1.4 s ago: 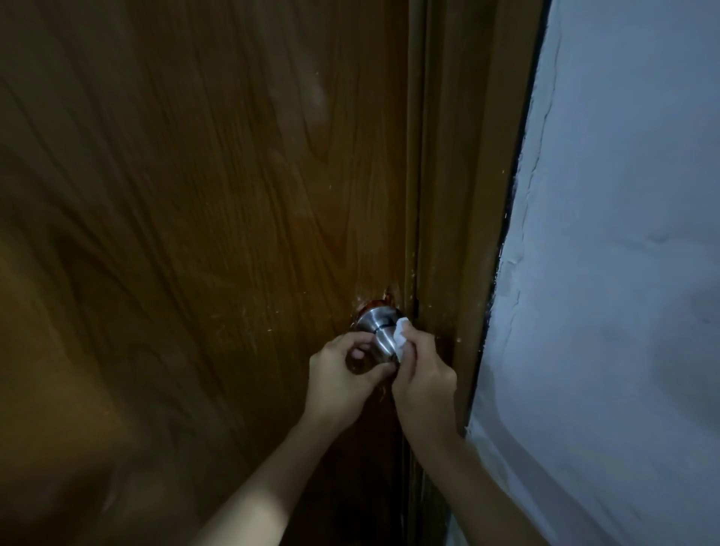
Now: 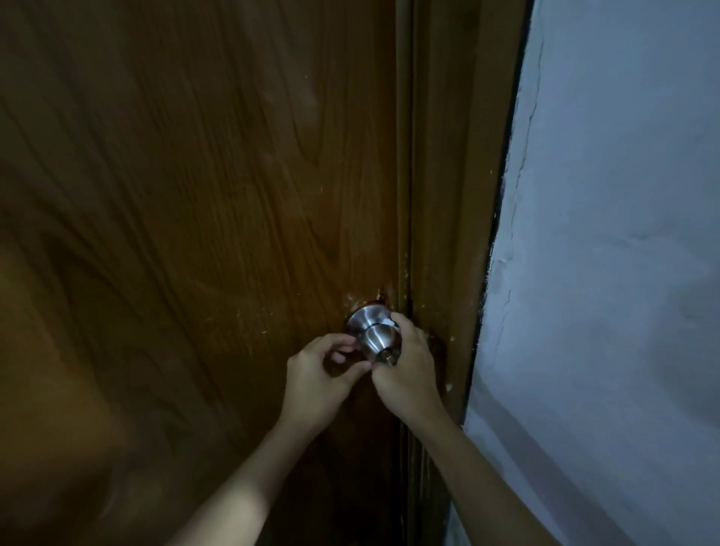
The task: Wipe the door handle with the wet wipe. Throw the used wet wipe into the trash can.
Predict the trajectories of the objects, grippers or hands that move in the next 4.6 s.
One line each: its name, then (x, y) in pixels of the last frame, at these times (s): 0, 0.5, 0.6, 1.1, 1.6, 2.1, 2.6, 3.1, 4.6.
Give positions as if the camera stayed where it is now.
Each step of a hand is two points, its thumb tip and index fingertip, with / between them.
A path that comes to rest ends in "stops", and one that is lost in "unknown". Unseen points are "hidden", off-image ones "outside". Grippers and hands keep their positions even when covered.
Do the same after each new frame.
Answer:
white wet wipe: (396, 330) (358, 335) (353, 335) (409, 354) (394, 356) (381, 329) (370, 369) (355, 410) outside
left hand: (368, 364)/(359, 336) (341, 374)/(332, 348) (337, 374)/(328, 351) (347, 365)/(348, 348) (347, 366)/(350, 350) (354, 363)/(357, 347) (368, 385)/(359, 350) (346, 410)/(349, 395) outside
right hand: (370, 358)/(386, 309) (358, 357)/(356, 342) (356, 352)/(355, 342) (408, 349)/(406, 338) (405, 365)/(399, 353) (390, 346)/(380, 329) (375, 379)/(367, 361) (373, 401)/(349, 398) unknown

